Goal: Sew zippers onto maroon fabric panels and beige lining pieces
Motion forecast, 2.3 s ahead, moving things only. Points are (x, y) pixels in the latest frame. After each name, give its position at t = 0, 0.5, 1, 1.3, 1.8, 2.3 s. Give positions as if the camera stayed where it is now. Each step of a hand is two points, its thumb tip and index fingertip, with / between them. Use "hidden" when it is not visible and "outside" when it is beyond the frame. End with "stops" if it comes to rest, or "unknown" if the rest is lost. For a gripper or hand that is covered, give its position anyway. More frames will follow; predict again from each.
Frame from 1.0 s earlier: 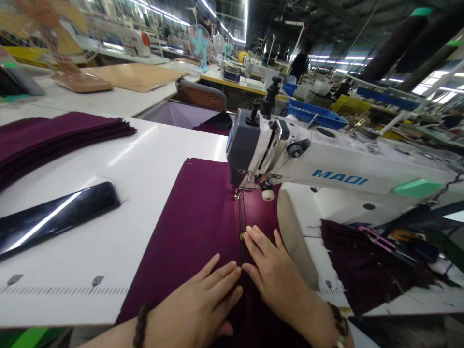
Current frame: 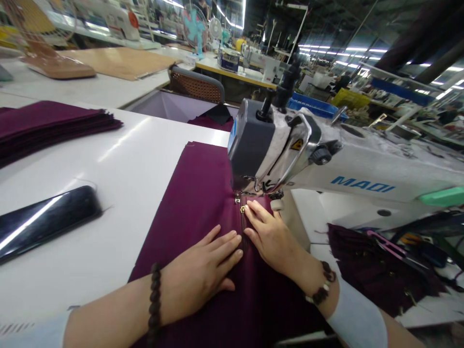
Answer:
maroon fabric panel with zipper: (228, 242) (227, 227) (225, 222) stops
left hand: (239, 286)/(244, 256) (234, 256)/(242, 233) (235, 244)/(242, 226) (237, 259)/(243, 228) (233, 262)/(242, 228) (232, 263)/(241, 229)
right hand: (248, 227)/(243, 208) (247, 210)/(241, 203) (247, 209)/(242, 206) (248, 214)/(241, 208) (244, 213)/(241, 206) (248, 209)/(239, 203)

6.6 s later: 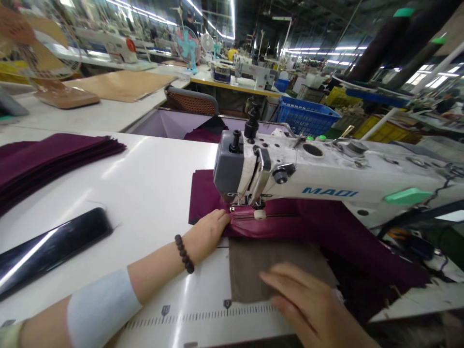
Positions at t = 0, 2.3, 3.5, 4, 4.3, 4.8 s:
maroon fabric panel with zipper: (290, 220) (293, 230) (274, 233) (272, 234) (273, 234) (274, 230)
left hand: (218, 229)/(231, 226) (235, 215)/(229, 223) (234, 240)/(233, 216) stops

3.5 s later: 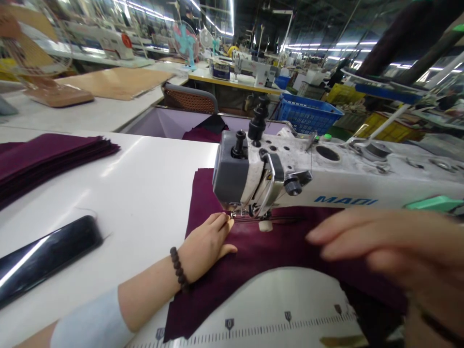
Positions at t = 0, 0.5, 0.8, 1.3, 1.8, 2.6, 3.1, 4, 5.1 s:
maroon fabric panel with zipper: (279, 242) (278, 243) (278, 243) (279, 238) (279, 235) (280, 232) (282, 232) (281, 234) (249, 279)
left hand: (236, 249)/(235, 223) (236, 248)/(235, 223) (235, 248)/(235, 223) (236, 249)/(234, 224) (236, 251)/(234, 223) (237, 249)/(237, 222) (238, 248)/(236, 223) (237, 243)/(236, 216) (231, 259)/(234, 234)
right hand: (299, 261)/(280, 262) (350, 105)/(342, 115) (401, 77)/(365, 94) (244, 235)/(237, 217) (246, 237)/(236, 220) (246, 237)/(236, 219) (247, 237)/(235, 220) (244, 230)/(237, 217) (251, 252)/(240, 232)

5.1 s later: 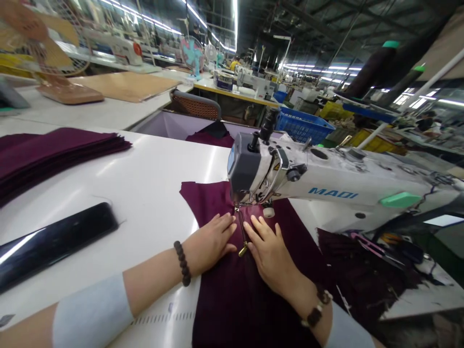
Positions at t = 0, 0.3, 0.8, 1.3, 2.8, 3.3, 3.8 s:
maroon fabric panel with zipper: (250, 266) (248, 265) (246, 261) (247, 264) (295, 272) (294, 279) (259, 283)
left hand: (234, 248)/(237, 226) (237, 245)/(240, 224) (233, 236)/(242, 227) (233, 242)/(239, 232) outside/(254, 338) outside (203, 301)/(194, 310)
right hand: (252, 242)/(242, 224) (252, 247)/(239, 230) (247, 249)/(237, 230) (250, 249)/(233, 241) (289, 347)/(290, 332) outside/(281, 338) outside

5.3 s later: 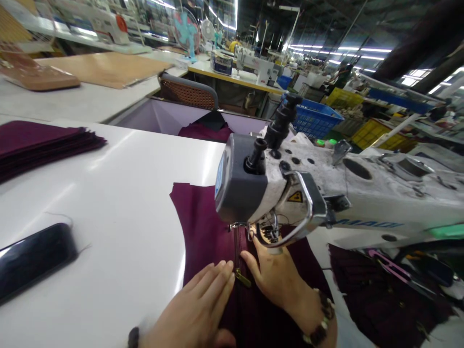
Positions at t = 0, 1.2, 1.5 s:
left hand: (226, 343)/(237, 280) (232, 317)/(235, 269) outside/(237, 290)
right hand: (246, 250)/(247, 235) (247, 287)/(238, 262) (249, 283)/(239, 257)

